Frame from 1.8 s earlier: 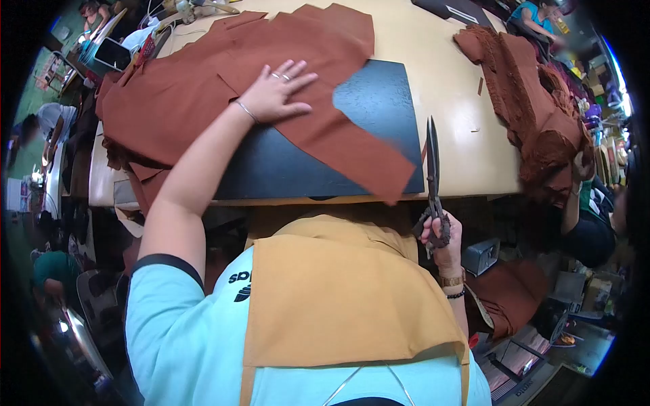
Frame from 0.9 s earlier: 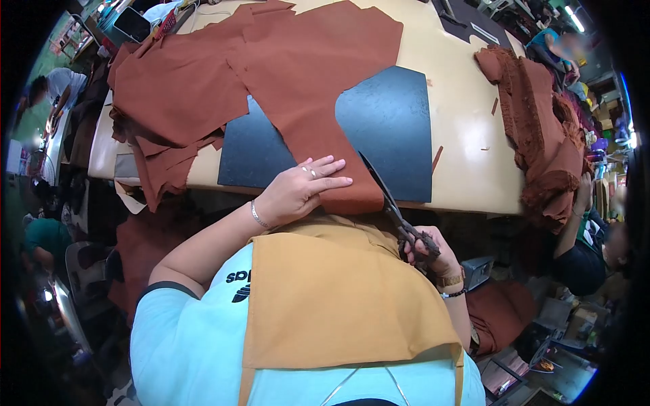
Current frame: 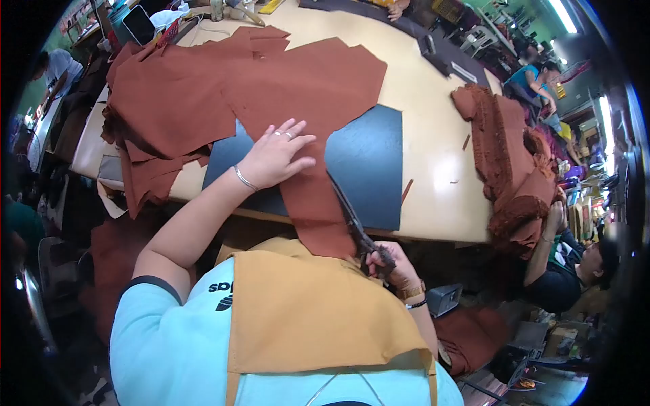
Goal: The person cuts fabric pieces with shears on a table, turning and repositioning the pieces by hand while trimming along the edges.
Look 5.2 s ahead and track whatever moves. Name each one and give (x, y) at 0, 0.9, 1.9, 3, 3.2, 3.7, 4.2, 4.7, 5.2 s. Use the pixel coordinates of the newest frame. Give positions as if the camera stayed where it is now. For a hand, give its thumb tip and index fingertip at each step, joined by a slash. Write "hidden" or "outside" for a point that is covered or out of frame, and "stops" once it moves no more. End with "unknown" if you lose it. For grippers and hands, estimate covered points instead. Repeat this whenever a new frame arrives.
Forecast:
large dark metal shears: (355, 227) (349, 215) (352, 219) (352, 215) (352, 213) (353, 210) (356, 212) stops
rust-brown fabric piece: (303, 107) hidden (297, 116) (296, 111) (295, 112) (292, 114) (289, 115) (284, 117) (284, 129)
right hand: (372, 255)/(371, 260) (366, 241)/(361, 249) (364, 246)/(362, 255) (365, 240)/(361, 246) stops

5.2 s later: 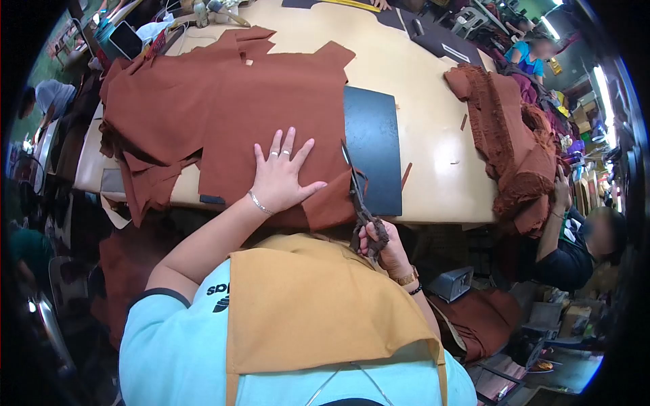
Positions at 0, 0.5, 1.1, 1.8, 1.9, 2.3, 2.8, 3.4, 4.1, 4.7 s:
rust-brown fabric piece: (276, 124) (286, 115) hidden hidden hidden (281, 133) hidden hidden (284, 143) (281, 143)
left hand: (319, 186)/(310, 141) (312, 171)/(310, 124) unknown

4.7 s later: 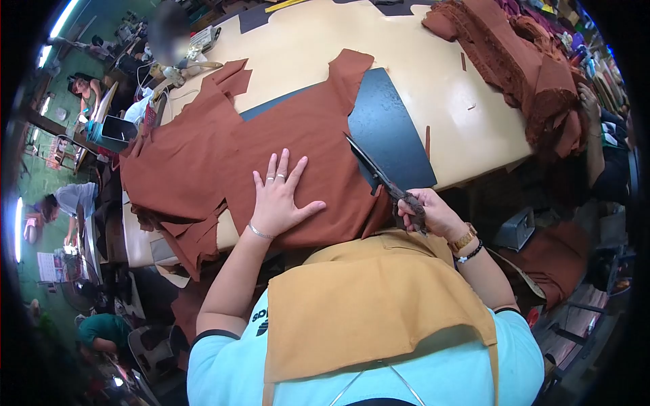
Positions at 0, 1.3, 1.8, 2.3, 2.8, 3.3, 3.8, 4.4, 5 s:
rust-brown fabric piece: (292, 160) (309, 169) (310, 176) (311, 183) (319, 185) (315, 181) (323, 187) (335, 193) (333, 194)
left hand: (322, 207)/(304, 160) (350, 76)/(332, 46) unknown

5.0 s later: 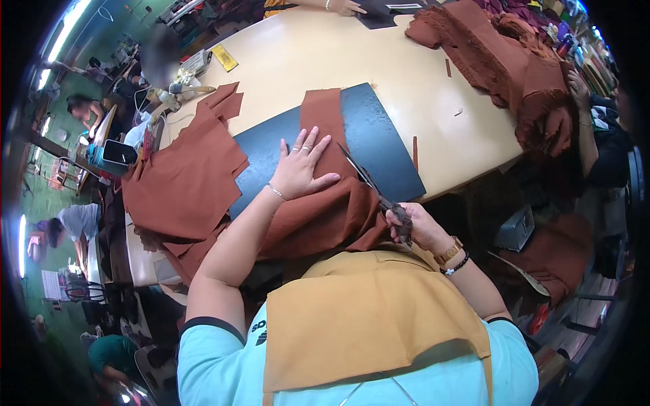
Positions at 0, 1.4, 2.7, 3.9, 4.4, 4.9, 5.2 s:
large dark metal shears: (380, 196) (375, 189) (377, 188) (432, 167) (413, 213) (414, 215) (403, 210)
rust-brown fabric piece: (325, 210) (348, 222) (352, 231) (344, 217) (319, 200) stops
left hand: (337, 178)/(325, 137) (361, 197)/(335, 157) (367, 223)/(346, 179) (359, 173)/(355, 144) (309, 223)/(334, 205) (306, 220)/(328, 196) (308, 225)/(332, 206)
right hand: (387, 211)/(387, 222) (387, 211)/(386, 217) (385, 206)/(385, 216) (443, 169)/(430, 183) (442, 232)/(439, 240) (448, 228)/(440, 243) (426, 232)/(425, 241)

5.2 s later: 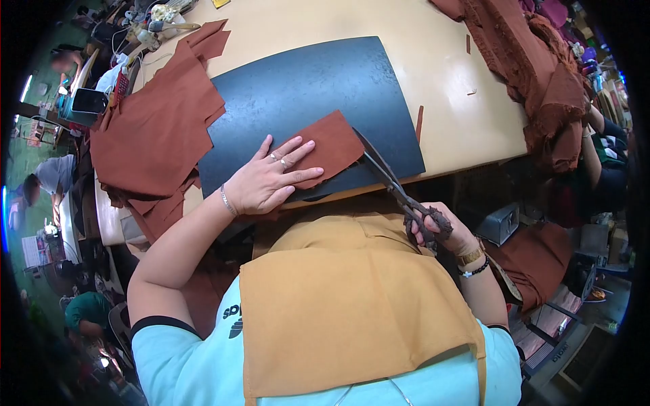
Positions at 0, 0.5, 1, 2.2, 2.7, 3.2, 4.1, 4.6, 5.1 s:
large dark metal shears: (399, 190) (401, 194) (394, 187) (391, 171) (386, 161) (411, 174) (493, 107) (502, 113) (502, 113)
rust-brown fabric piece: (308, 158) (309, 157) (310, 157) (311, 156) (313, 153) (238, 184) (154, 130) (152, 140) (152, 140)
left hand: (287, 191)/(317, 171) (286, 189)/(317, 172) (288, 189)/(318, 172) (285, 189)/(318, 172) (287, 189)/(317, 173) (249, 134)/(252, 134) (194, 160)/(181, 138) (281, 177)/(264, 145) (287, 178)/(269, 142)
right hand: (423, 221)/(417, 228) (414, 227)/(420, 229) (407, 218)/(412, 221) (403, 201)/(408, 205) (398, 186)/(403, 193) (415, 201)/(414, 209) (500, 129)/(502, 131) (424, 102)/(427, 87) (456, 49)/(472, 45)

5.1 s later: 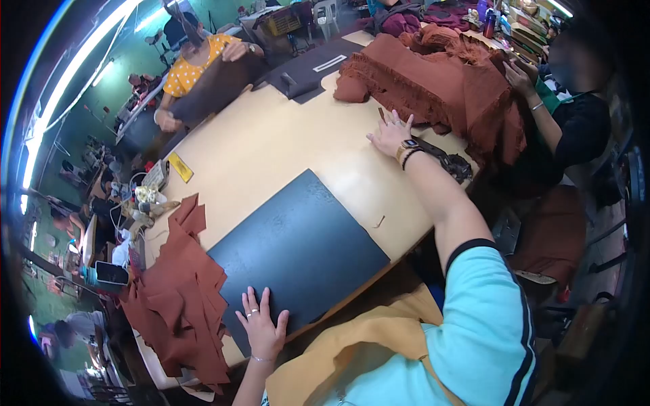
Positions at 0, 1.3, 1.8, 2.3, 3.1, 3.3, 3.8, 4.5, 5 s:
rust-brown fabric piece: (550, 235) (563, 237) (562, 241) (558, 236) (244, 260) (246, 277) (261, 267) (292, 284) (259, 292)
right hand: (371, 135)/(383, 118) (539, 251)/(537, 252) (539, 252)/(540, 251) (569, 223)/(566, 223) (321, 279)/(303, 276) (340, 293)/(331, 289) (398, 242)/(382, 222) (420, 176)/(408, 161) (426, 185)/(428, 176)

